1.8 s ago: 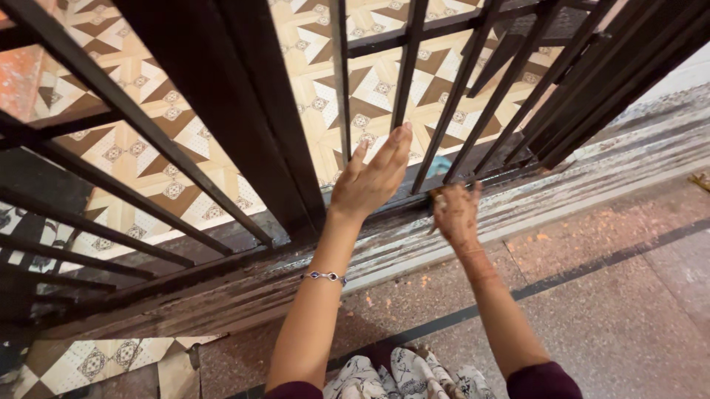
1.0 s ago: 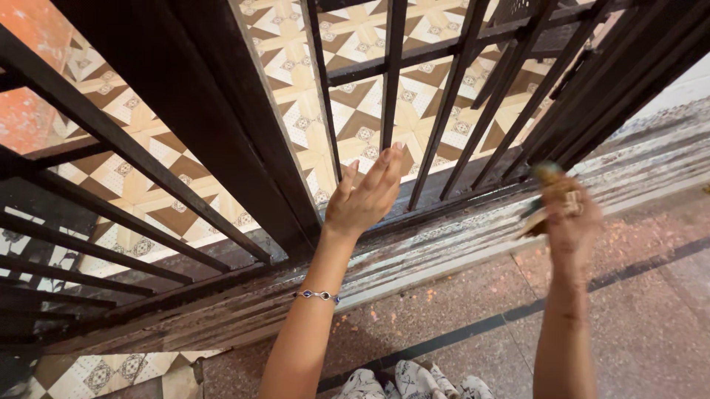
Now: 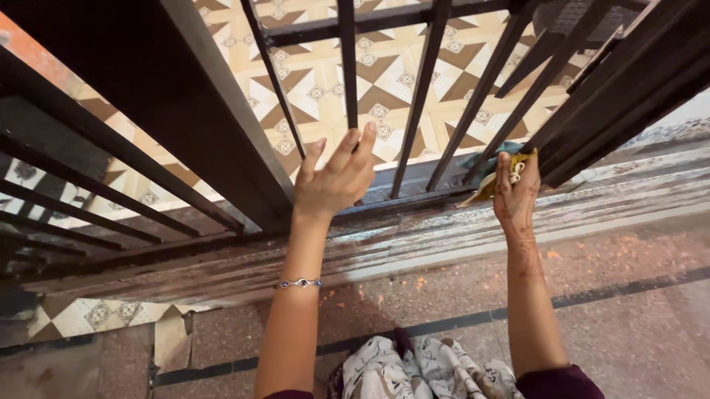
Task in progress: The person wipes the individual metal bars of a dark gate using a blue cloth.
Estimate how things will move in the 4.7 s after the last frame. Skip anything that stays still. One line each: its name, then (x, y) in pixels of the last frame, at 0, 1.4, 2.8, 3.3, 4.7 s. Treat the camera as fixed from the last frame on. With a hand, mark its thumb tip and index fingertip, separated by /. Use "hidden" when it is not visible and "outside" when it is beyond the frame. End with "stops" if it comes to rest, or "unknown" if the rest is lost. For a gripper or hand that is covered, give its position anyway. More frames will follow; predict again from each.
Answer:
blue and yellow cloth: (501, 168) (569, 153) (479, 174) (537, 86) (473, 119)
left hand: (367, 155)/(364, 142) (376, 156)/(365, 156) (381, 158)/(371, 154) (386, 157)/(372, 153) (391, 169)/(393, 142)
right hand: (504, 152)/(516, 152) (569, 131)/(586, 123) (469, 167)/(485, 157) (513, 84)/(574, 74) (445, 121)/(489, 97)

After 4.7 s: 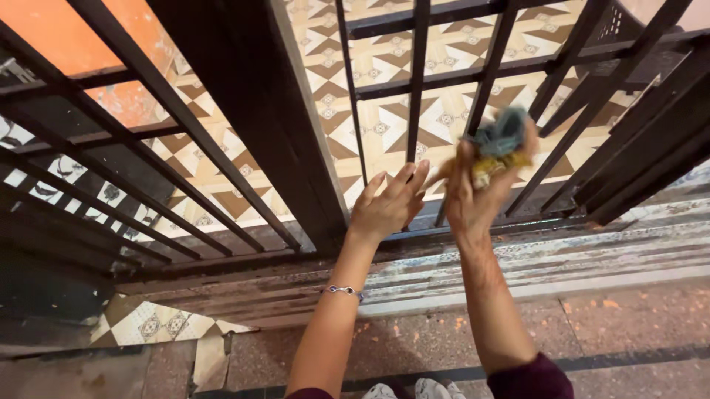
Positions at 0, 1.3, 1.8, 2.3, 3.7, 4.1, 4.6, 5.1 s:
blue and yellow cloth: (495, 147) (444, 139) (410, 227) (421, 147) (375, 295) (358, 236) (337, 165) (346, 220)
left hand: (422, 190)/(424, 167) (384, 176)/(388, 166) (376, 174)/(385, 161) (357, 192)/(367, 171) (385, 291)/(372, 265) (380, 239)/(354, 210) (369, 180)/(386, 159) (374, 234)/(376, 226)
right hand: (468, 149)/(511, 128) (413, 128)/(421, 142) (400, 213)/(417, 212) (385, 145)/(417, 130) (384, 332)/(377, 277) (402, 191)/(435, 165) (388, 163)/(416, 147) (403, 159)/(419, 145)

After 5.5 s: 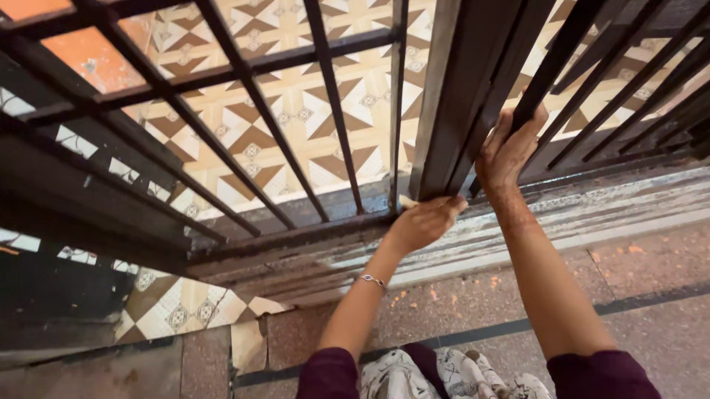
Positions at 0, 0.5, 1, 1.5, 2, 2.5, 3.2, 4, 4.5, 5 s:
blue and yellow cloth: (422, 204) (427, 205) (405, 212) (403, 208) (396, 189) (383, 150) hidden hidden (354, 187) (352, 129)
left hand: (448, 218)/(460, 203) (430, 220)/(428, 215) (412, 230)/(411, 208) (418, 215)/(406, 197) (417, 226)/(411, 213) (395, 163)/(364, 133) (406, 131)/(389, 118) (402, 190)/(388, 182) (374, 171)/(344, 161) (374, 129)/(327, 111)
right hand: (510, 110)/(531, 91) (512, 112)/(529, 97) (515, 117)/(531, 103) (514, 124)/(538, 105) (425, 163)/(476, 139) (428, 154)/(478, 127) (412, 165)/(473, 127) (422, 156)/(476, 122) stops

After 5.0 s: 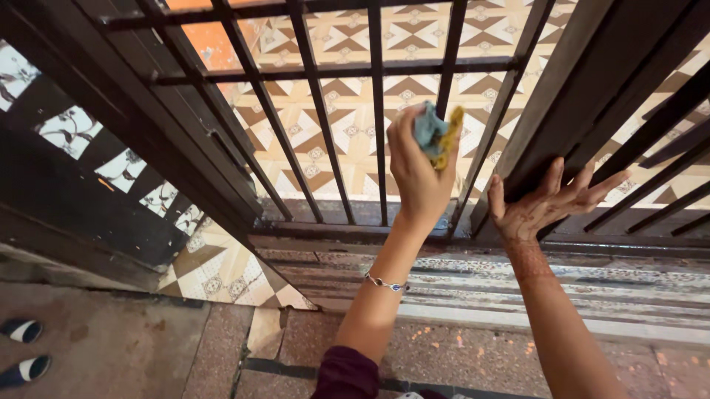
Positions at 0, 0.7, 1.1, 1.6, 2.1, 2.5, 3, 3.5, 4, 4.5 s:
blue and yellow cloth: (436, 134) (434, 164) (425, 198) (428, 213) (361, 192) (386, 118) (396, 130) (390, 203) (394, 109) (389, 209)
left hand: (456, 140)/(419, 113) (459, 155)/(443, 158) (443, 190)/(433, 191) (440, 206)/(415, 192) (375, 192)/(349, 171) (403, 116)/(389, 110) (409, 127)/(397, 119) (400, 192)/(391, 186) (410, 105)/(399, 95) (401, 202)/(392, 189)
right hand: (496, 179)/(562, 156) (498, 177)/(564, 155) (493, 178)/(556, 156) (497, 178)/(562, 158) (492, 179)/(552, 159) (496, 175)/(561, 154) (436, 136)/(462, 110) (441, 137)/(464, 109) (441, 137)/(468, 104) (431, 142)/(458, 113)

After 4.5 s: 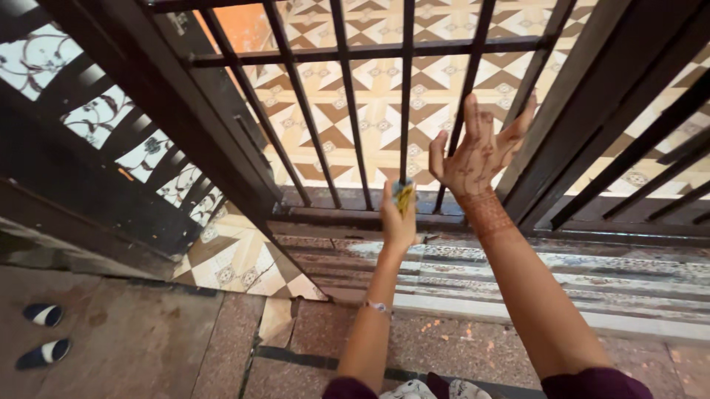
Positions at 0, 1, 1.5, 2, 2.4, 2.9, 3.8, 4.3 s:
blue and yellow cloth: (403, 196) (424, 232) (389, 200) (386, 206) (385, 205) (350, 197) (372, 121) (380, 191)
left hand: (415, 189)/(406, 177) (424, 240)/(429, 225) (391, 205)/(390, 201) (386, 223)/(394, 210) (386, 210)/(388, 203) (355, 204)/(340, 182) (379, 127)/(371, 100) (381, 198)/(372, 175)
right hand: (447, 127)/(475, 96) (450, 135)/(476, 102) (452, 139)/(479, 108) (462, 142)/(493, 112) (458, 140)/(488, 112) (455, 134)/(483, 104) (398, 136)/(405, 127) (406, 139)/(395, 130)

